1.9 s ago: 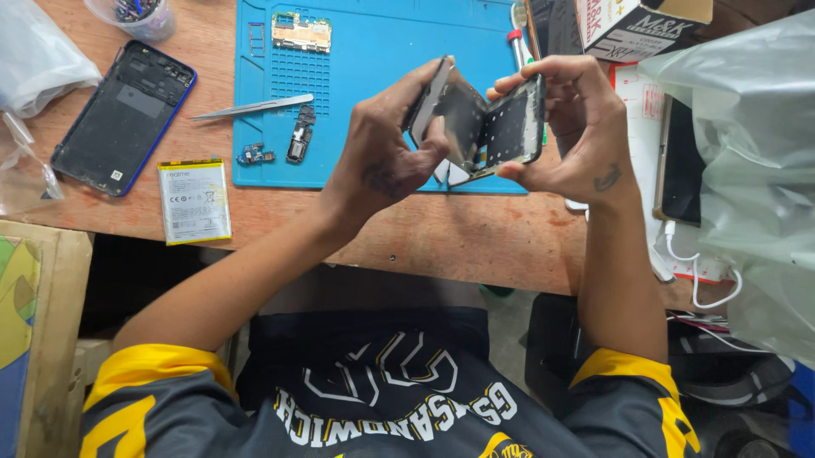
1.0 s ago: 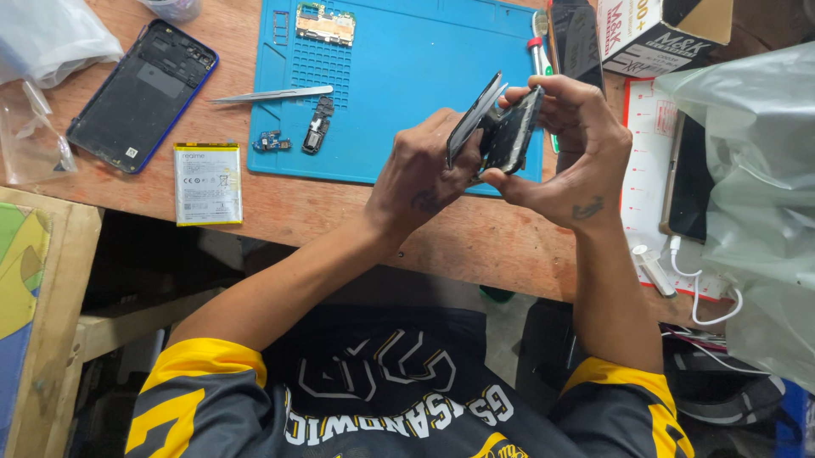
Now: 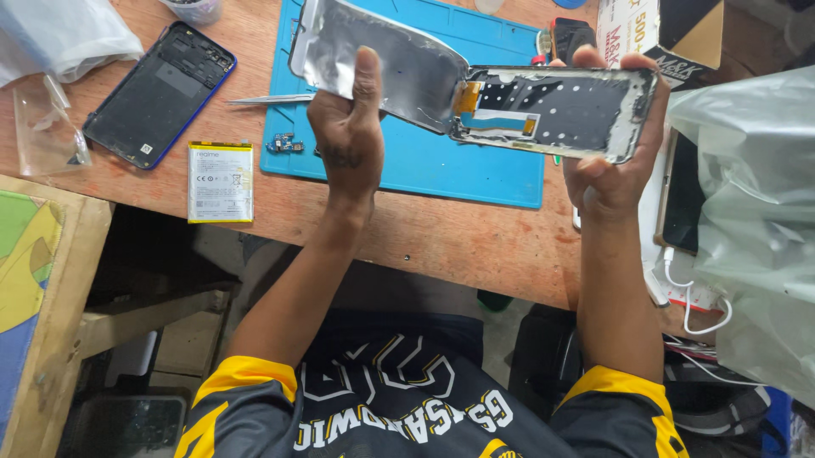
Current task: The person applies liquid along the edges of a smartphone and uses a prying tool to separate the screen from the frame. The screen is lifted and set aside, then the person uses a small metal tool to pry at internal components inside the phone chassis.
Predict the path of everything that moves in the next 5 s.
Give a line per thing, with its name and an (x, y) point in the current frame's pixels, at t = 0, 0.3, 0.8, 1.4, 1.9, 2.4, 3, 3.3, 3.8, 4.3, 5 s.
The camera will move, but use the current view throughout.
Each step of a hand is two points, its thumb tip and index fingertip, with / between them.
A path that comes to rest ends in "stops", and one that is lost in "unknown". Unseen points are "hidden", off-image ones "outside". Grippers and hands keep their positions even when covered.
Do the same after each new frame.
phone chassis frame: (554, 112) (549, 117) (551, 130) (545, 126) (545, 106) (548, 118) (558, 112) (622, 81) (547, 100) (488, 103) (510, 98)
phone screen panel with silver backing: (379, 64) (379, 65) (393, 76) (395, 74) (410, 95) (405, 88) (399, 96) (389, 89) (423, 100) (426, 101) (415, 100)
left hand: (372, 62)/(378, 111) (426, 92)/(415, 136) (437, 108)/(442, 120) (431, 102)/(437, 111) (435, 111)/(437, 102) (439, 118)/(432, 156) (437, 126)/(426, 166) (423, 125)/(427, 143) (454, 140)/(435, 149) (468, 179)/(455, 137) (461, 171)/(451, 163)
right hand: (596, 171)/(630, 62) (579, 176)/(621, 62) (486, 182)/(551, 87) (467, 163)/(535, 88) (467, 145)/(532, 75) (500, 184)/(520, 68) (520, 181)/(530, 65) (596, 135)/(580, 33) (508, 154)/(526, 58) (465, 153)/(493, 68) (507, 140)/(487, 76)

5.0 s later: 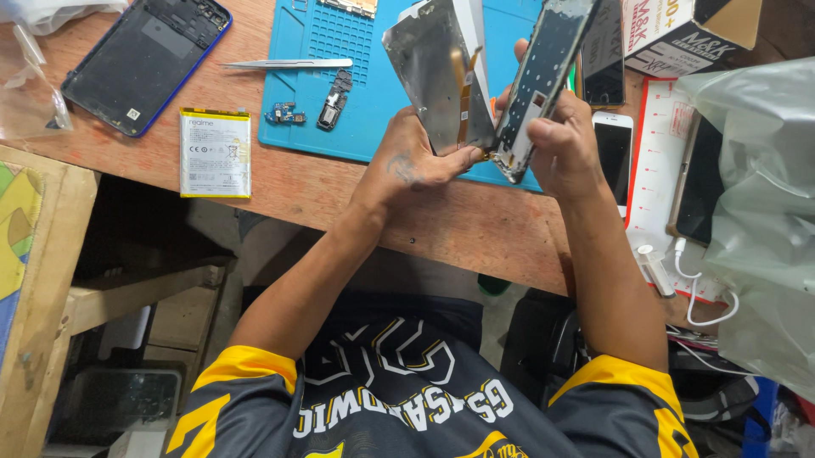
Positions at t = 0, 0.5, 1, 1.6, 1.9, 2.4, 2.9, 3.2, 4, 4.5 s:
phone chassis frame: (542, 79) (602, 65) (595, 63) (526, 81) (490, 112) (471, 121) (468, 118) (470, 114) (499, 99) (498, 94)
phone screen panel with silver backing: (438, 74) (428, 72) (413, 61) (256, 237) (205, 363) (137, 402) (136, 379) (138, 360) (143, 313) (144, 324)
left hand: (482, 155)/(471, 146) (476, 142)/(467, 150) (466, 128)/(459, 126) (249, 321)/(239, 286) (211, 421)/(197, 407) (136, 407)/(112, 421) (111, 391)/(91, 399) (97, 403)/(89, 416) (154, 326)/(154, 322) (502, 283)/(524, 276)
right hand: (538, 125)/(517, 52) (627, 95)/(572, 35) (632, 84)/(561, 42) (561, 104)/(499, 81) (528, 100)/(476, 97) (503, 100)/(458, 104) (497, 110)/(455, 109) (503, 108)/(459, 105) (546, 89)/(481, 97) (546, 83)/(479, 96)

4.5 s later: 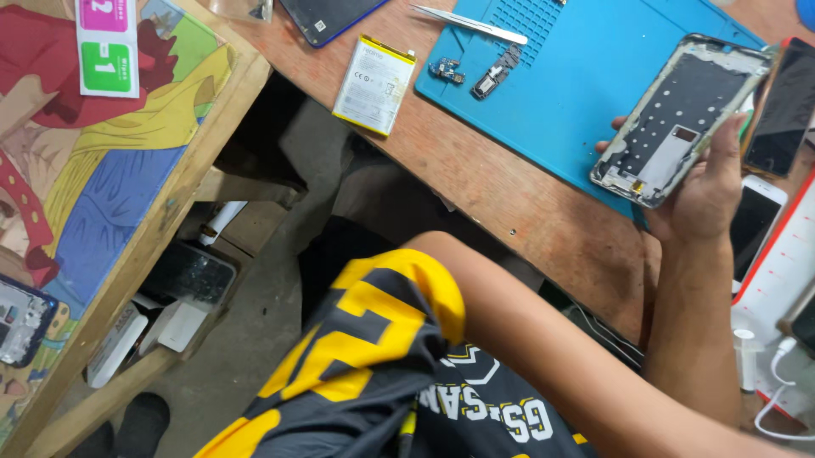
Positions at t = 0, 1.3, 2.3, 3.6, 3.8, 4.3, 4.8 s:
phone chassis frame: (679, 121) (732, 130) (681, 154) (667, 113) (654, 107) (645, 110) (636, 107)
small clear plastic bag: (244, 8) (244, 8) (244, 8) (244, 8) (244, 8) outside outside
left hand: (624, 303)/(658, 302) (567, 112)/(563, 109) (556, 185)/(564, 167) (577, 290)/(587, 297) (590, 351)/(622, 352) outside outside
right hand: (744, 124)/(653, 118) (802, 128)/(732, 110) (747, 136)/(697, 129) (693, 120)/(708, 89) (681, 121)/(701, 89) (665, 121)/(701, 94) (697, 136)/(745, 95)

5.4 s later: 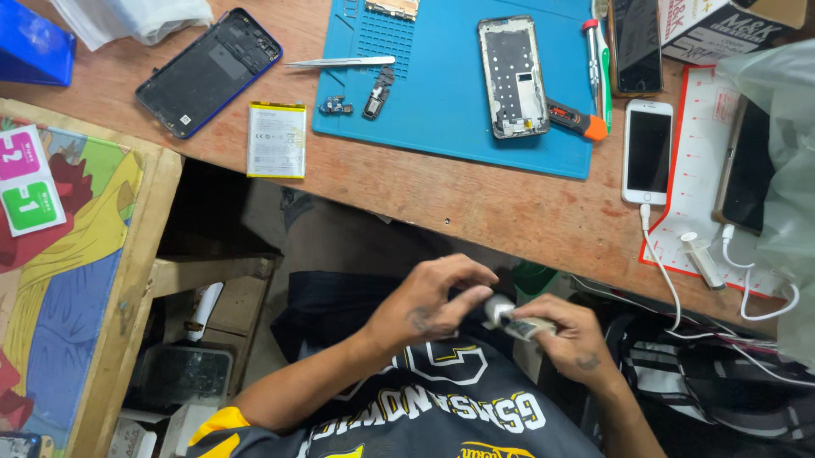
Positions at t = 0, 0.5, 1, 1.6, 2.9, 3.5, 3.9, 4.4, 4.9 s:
phone chassis frame: (513, 76) (513, 76) (513, 76) (509, 62) (490, 72) (483, 90) (453, 92) (448, 81) (450, 85)
metal tweezers: (341, 61) (341, 61) (341, 61) (341, 61) (340, 43) (513, 71) (508, 76) (516, 95) (522, 86)
left hand: (491, 290)/(499, 275) (440, 162)/(443, 145) (454, 142)/(447, 136) (506, 122)/(498, 112) (458, 135)/(455, 116) (454, 118)/(450, 74) (444, 112)/(427, 56) (453, 90)/(417, 29) (460, 110)/(446, 72)
right hand: (528, 324)/(517, 308) (552, 271)/(554, 268) (530, 323)/(522, 303) (565, 119)/(574, 92) (358, 49)/(362, 40) (525, 92)/(524, 85) (519, 99)/(518, 84) (522, 115)/(523, 96) (523, 111)/(521, 89)

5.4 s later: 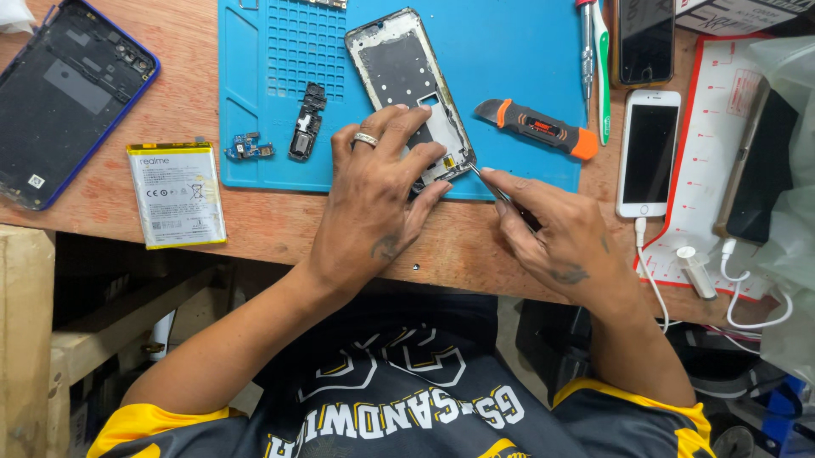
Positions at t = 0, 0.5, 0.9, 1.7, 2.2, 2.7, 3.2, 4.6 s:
metal tweezers: (497, 191) (475, 178) (481, 176) (482, 176) (479, 165) (480, 171) (475, 178) (481, 174)
right hand: (501, 208)/(486, 168) (485, 207)/(480, 177) (502, 191)/(492, 172) (499, 184)/(492, 168) (492, 167)/(495, 159) (486, 179)/(492, 168) (485, 186)/(491, 176) (502, 183)/(498, 172)

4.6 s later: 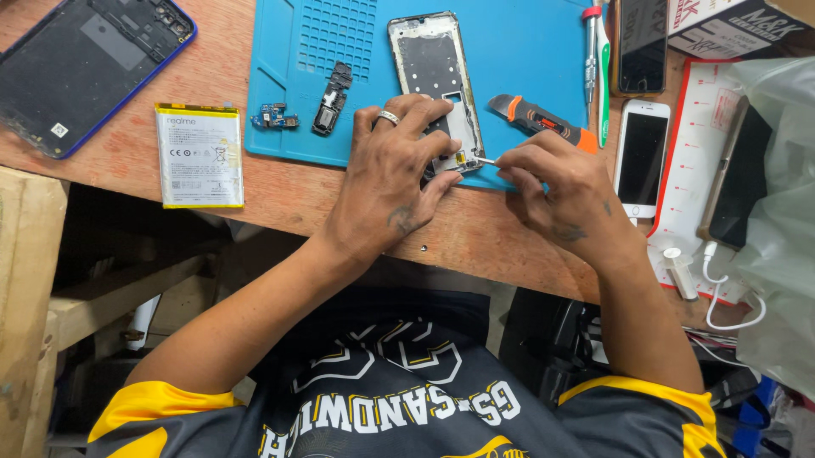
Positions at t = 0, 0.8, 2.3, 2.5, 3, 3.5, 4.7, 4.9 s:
left hand: (458, 181)/(455, 152) (461, 181)/(457, 152) (457, 185)/(456, 153) (458, 184)/(455, 154) (463, 189)/(456, 161) (464, 190)/(457, 161) (464, 189)/(462, 148) (468, 195)/(471, 149)

